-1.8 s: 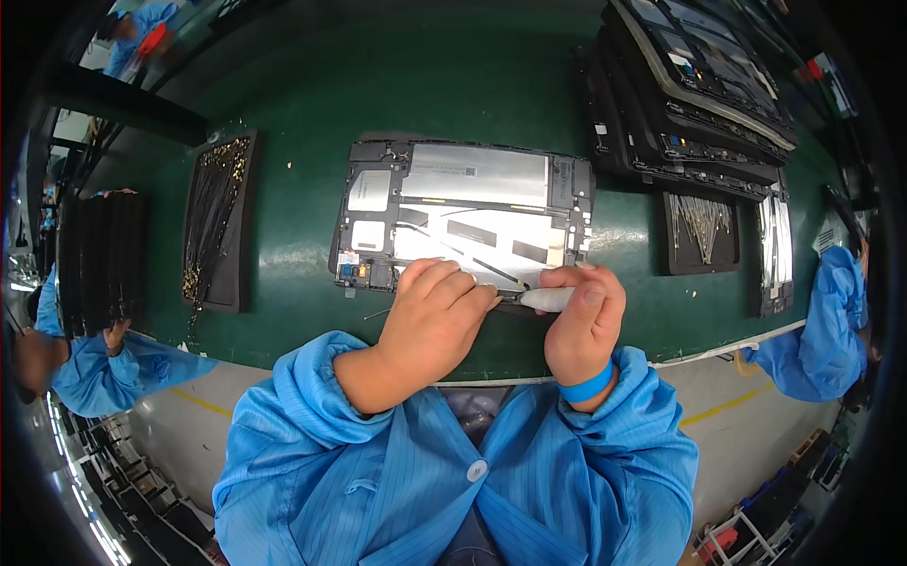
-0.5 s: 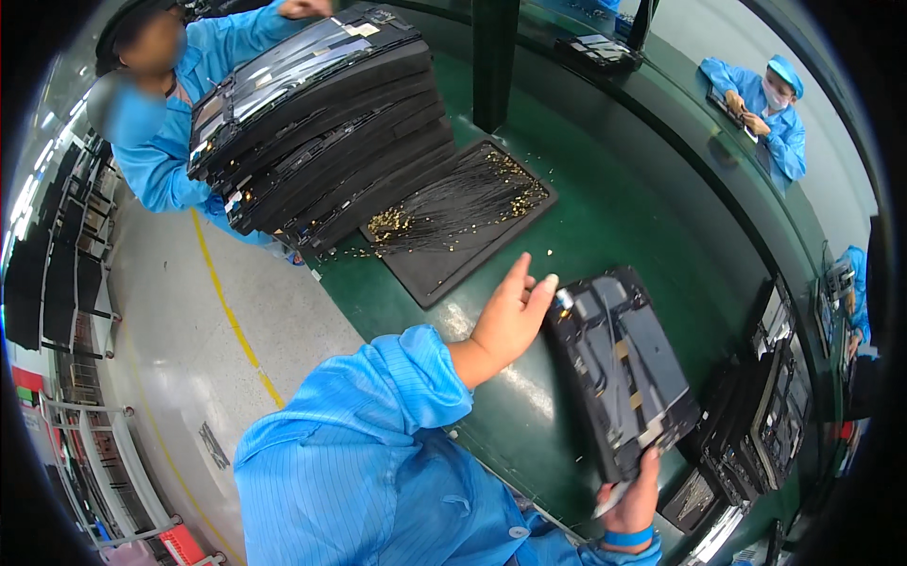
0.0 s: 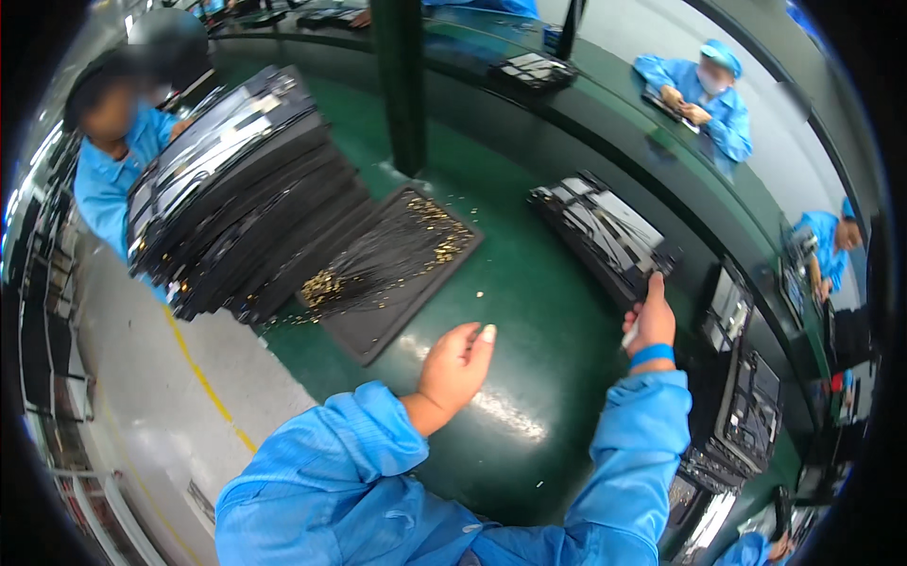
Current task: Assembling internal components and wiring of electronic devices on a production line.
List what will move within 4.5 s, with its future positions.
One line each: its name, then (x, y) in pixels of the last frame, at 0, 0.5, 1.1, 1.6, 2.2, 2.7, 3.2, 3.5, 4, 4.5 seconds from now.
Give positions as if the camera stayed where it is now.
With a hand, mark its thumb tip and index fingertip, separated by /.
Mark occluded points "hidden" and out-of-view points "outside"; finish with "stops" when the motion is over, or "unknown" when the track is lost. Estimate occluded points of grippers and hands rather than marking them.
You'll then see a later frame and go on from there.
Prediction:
tablet chassis with silver plate: (607, 238) (538, 177) stops
tablet chassis with silver plate: (727, 307) (727, 307) (727, 307) (727, 307) (727, 307) (673, 279) (544, 382) (539, 381) (564, 398) (554, 395)
white-handled pressing tool: (629, 335) hidden hidden hidden (656, 341) (638, 346) (585, 450) hidden hidden hidden
thin black antenna cable: hidden hidden hidden hidden (494, 357) (492, 355) hidden hidden hidden (503, 413)
left hand: (496, 336)/(481, 328) (478, 318)/(474, 320) (417, 261)/(407, 254) (431, 270)/(424, 263) (476, 365)/(478, 358) (476, 368)/(476, 360) (446, 378)/(442, 382) (476, 388)/(471, 386) (519, 352)/(511, 352) (491, 419)/(504, 412)
right hand: (665, 279)/(650, 293) outside/(614, 538) outside outside (691, 317)/(670, 321) (667, 313)/(648, 317) (605, 397)/(617, 379) (621, 393)/(632, 390) (599, 467)/(600, 464) (550, 442)/(542, 429)

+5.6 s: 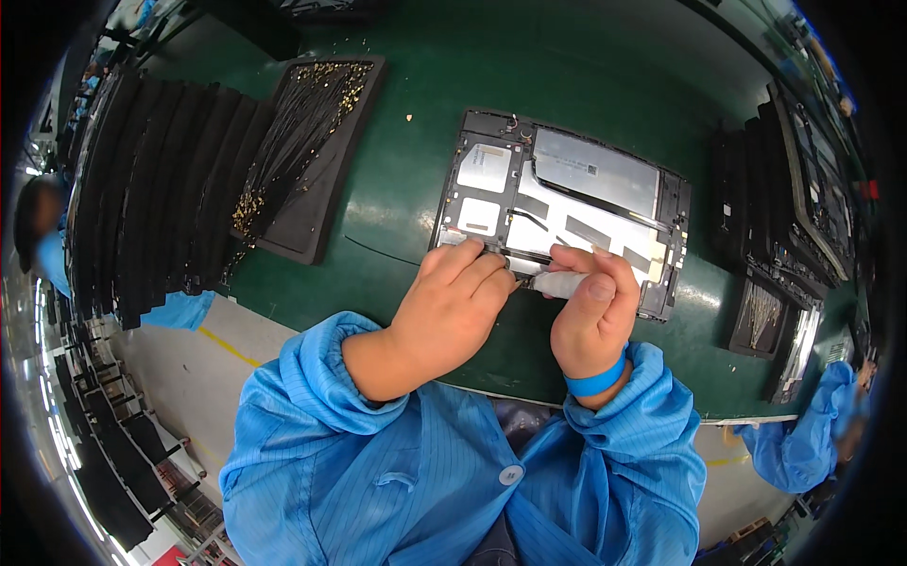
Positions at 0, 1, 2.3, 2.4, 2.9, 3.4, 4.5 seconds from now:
white-handled pressing tool: (557, 284) (564, 270) hidden hidden hidden hidden (652, 315)
thin black antenna cable: (411, 263) (533, 160) stops
thin grey antenna cable: hidden hidden hidden hidden (753, 321) (579, 394) (497, 288)
left hand: (496, 297)/(506, 276) (463, 324)/(469, 310) (458, 274)/(466, 282) (458, 273)/(466, 281) (471, 297)/(471, 291) (549, 391)/(573, 379) (574, 309)/(588, 296)
right hand: (584, 283)/(592, 252) (604, 216)/(588, 188) (749, 319)/(757, 315) (746, 307)/(754, 304) (771, 333)/(764, 333) (598, 418)/(587, 410) (694, 321)/(687, 283)

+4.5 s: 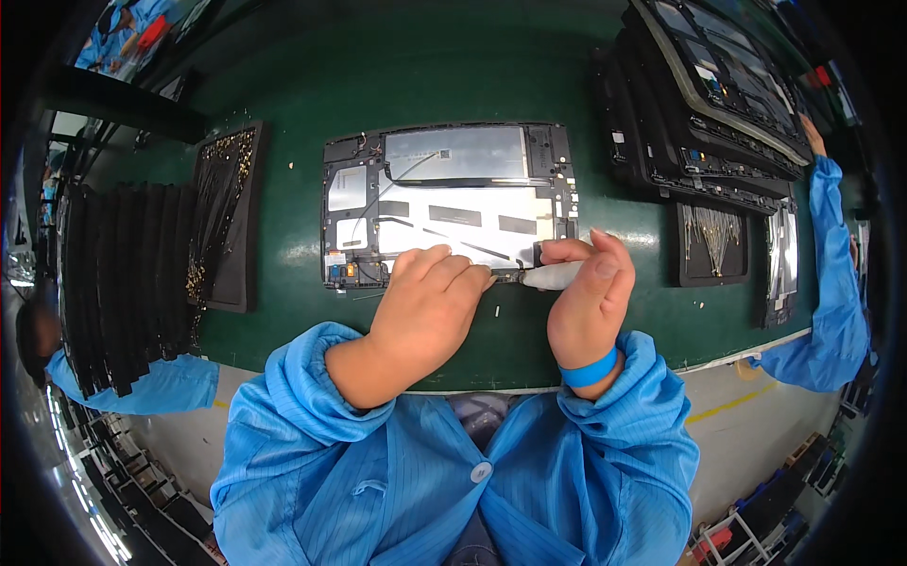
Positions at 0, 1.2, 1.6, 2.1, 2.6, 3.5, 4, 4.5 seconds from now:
tablet chassis with silver plate: (448, 205) (464, 229) (391, 44) (325, 34) stops
tablet chassis with silver plate: (720, 74) (720, 74) (720, 74) (720, 74) (712, 58) (472, 221) stops
white-handled pressing tool: (550, 276) (588, 327) (472, 94) hidden hidden hidden hidden hidden
thin black antenna cable: hidden hidden hidden hidden hidden hidden (221, 212) (385, 299)
left hand: (476, 293)/(484, 276) (308, 229)/(310, 226) (338, 257)/(335, 240) (629, 64)/(588, 54) (669, 65)/(637, 20) (230, 221)/(223, 221) (222, 223)/(219, 223) (363, 315)/(354, 293)
right hand: (599, 267)/(588, 230) (554, 260)/(543, 292) (463, 2)/(457, 38) (828, 129)/(832, 144) (820, 150)/(802, 156) (570, 328)/(575, 321) (450, 305)/(459, 302) (426, 302)/(426, 308)

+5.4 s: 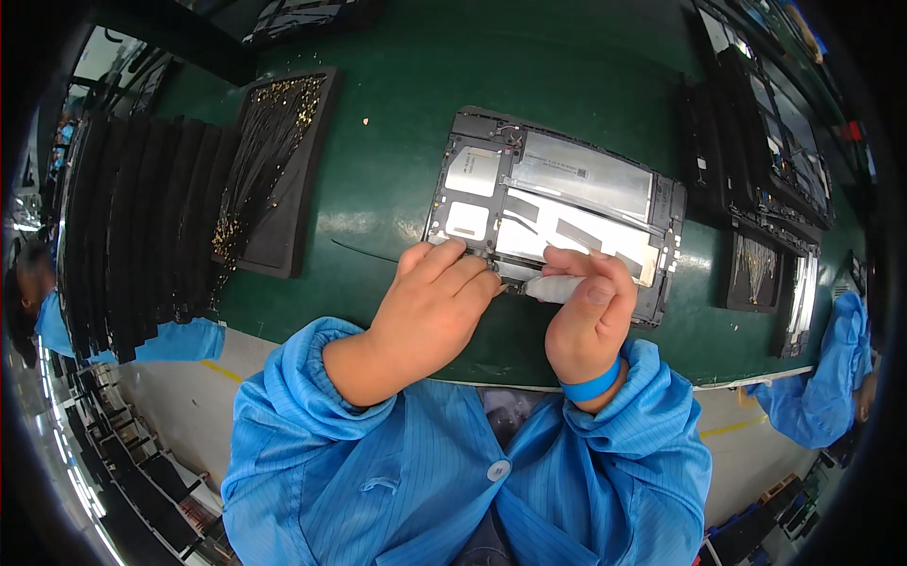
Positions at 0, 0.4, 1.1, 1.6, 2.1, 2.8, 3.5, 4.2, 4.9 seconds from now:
white-handled pressing tool: (550, 289) (562, 284) (548, 289) (499, 253) (529, 248) (500, 234) (561, 315) (618, 401) (642, 316)
thin black antenna cable: (417, 266) (395, 261) (393, 262) (475, 264) (504, 253) hidden hidden hidden hidden
thin grey antenna cable: hidden hidden hidden hidden hidden hidden hidden (578, 405) (524, 340)
right hand: (581, 288)/(589, 252) (599, 281)/(598, 250) (576, 290)/(581, 254) (493, 269)/(500, 256) (522, 261)/(513, 247) (489, 250)/(488, 227) (739, 275)/(744, 273) (594, 416)/(588, 410) (679, 317)/(669, 288)

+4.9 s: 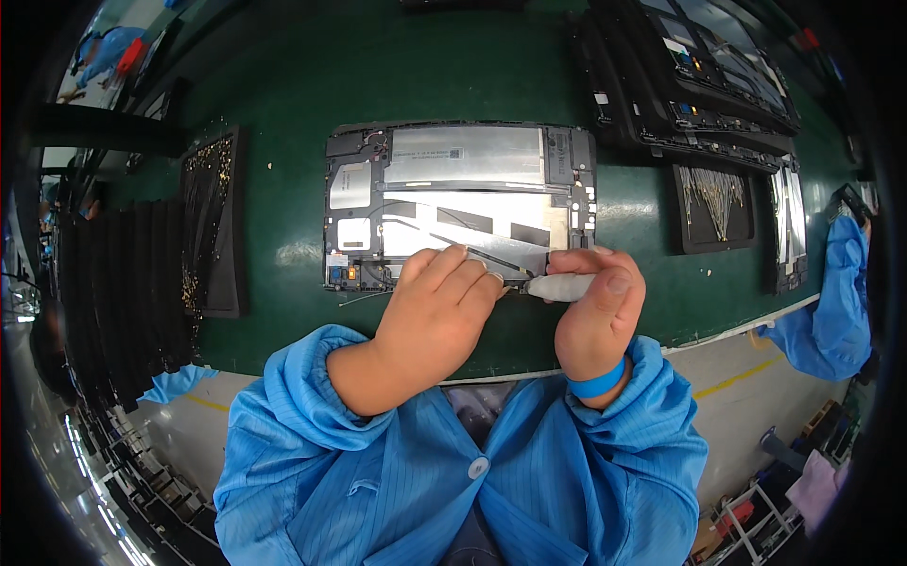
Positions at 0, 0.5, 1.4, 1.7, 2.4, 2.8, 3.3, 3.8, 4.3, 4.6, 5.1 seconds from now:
tablet chassis with silver plate: (461, 208) (461, 208) (668, 168) (856, 224) (785, 202) (799, 222) stops
tablet chassis with silver plate: outside outside outside outside outside outside outside (415, 202) (446, 204) (445, 190) (433, 184)
white-handled pressing tool: (558, 287) hidden hidden (809, 346) hidden hidden hidden hidden hidden hidden hidden
thin grey antenna cable: (434, 335) (384, 294) hidden hidden hidden hidden hidden hidden hidden hidden hidden
right hand: (603, 279)/(590, 248) (498, 297)/(508, 284) (785, 353)/(740, 327) (847, 328)/(841, 306) (788, 280)/(784, 287) (620, 307)/(631, 293) (620, 314)/(628, 299) (602, 290)/(611, 274) (539, 294)/(571, 246) (536, 276)/(571, 233) (494, 255)/(506, 229)

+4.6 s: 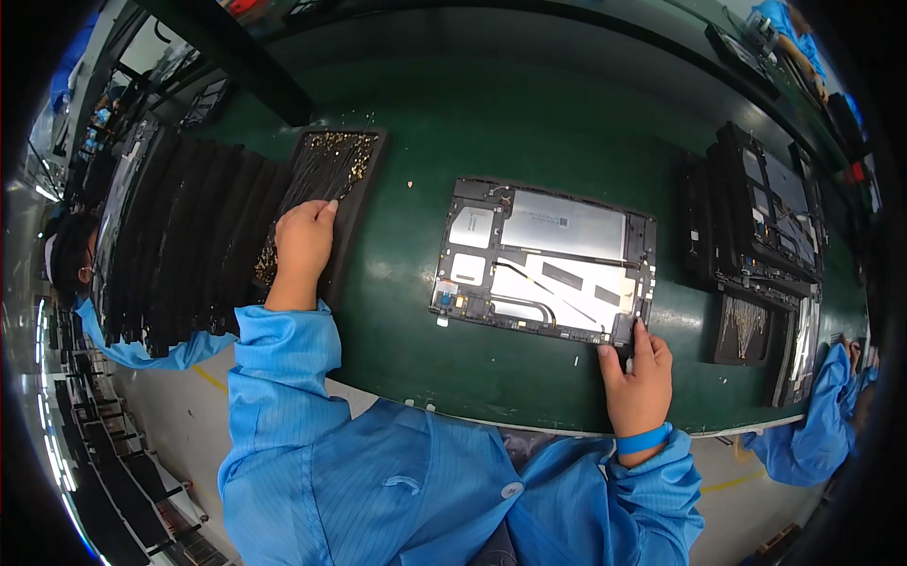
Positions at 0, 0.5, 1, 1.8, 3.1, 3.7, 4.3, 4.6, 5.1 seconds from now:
white-handled pressing tool: hidden hidden (552, 403) (541, 313) (554, 296) hidden hidden hidden (717, 395)
thin black antenna cable: hidden (385, 231) (450, 334) (414, 307) (527, 226) stops
thin grey antenna cable: hidden hidden hidden hidden hidden hidden hidden (741, 336) (719, 356)
left hand: (331, 203)/(323, 202) (388, 241)/(378, 231) (488, 354)/(498, 338) (491, 327)/(495, 315) (446, 338)/(449, 327) (454, 327)/(463, 325) (427, 301)/(457, 319) (441, 312)/(459, 321) (473, 337)/(470, 328)
right hand: (606, 354)/(639, 327) (602, 331)/(605, 313) (528, 345)/(513, 353) (577, 306)/(574, 272) (593, 252)/(573, 240) (483, 277)/(485, 281) (737, 316)/(740, 318) (748, 341)/(743, 346) (715, 387)/(720, 382)

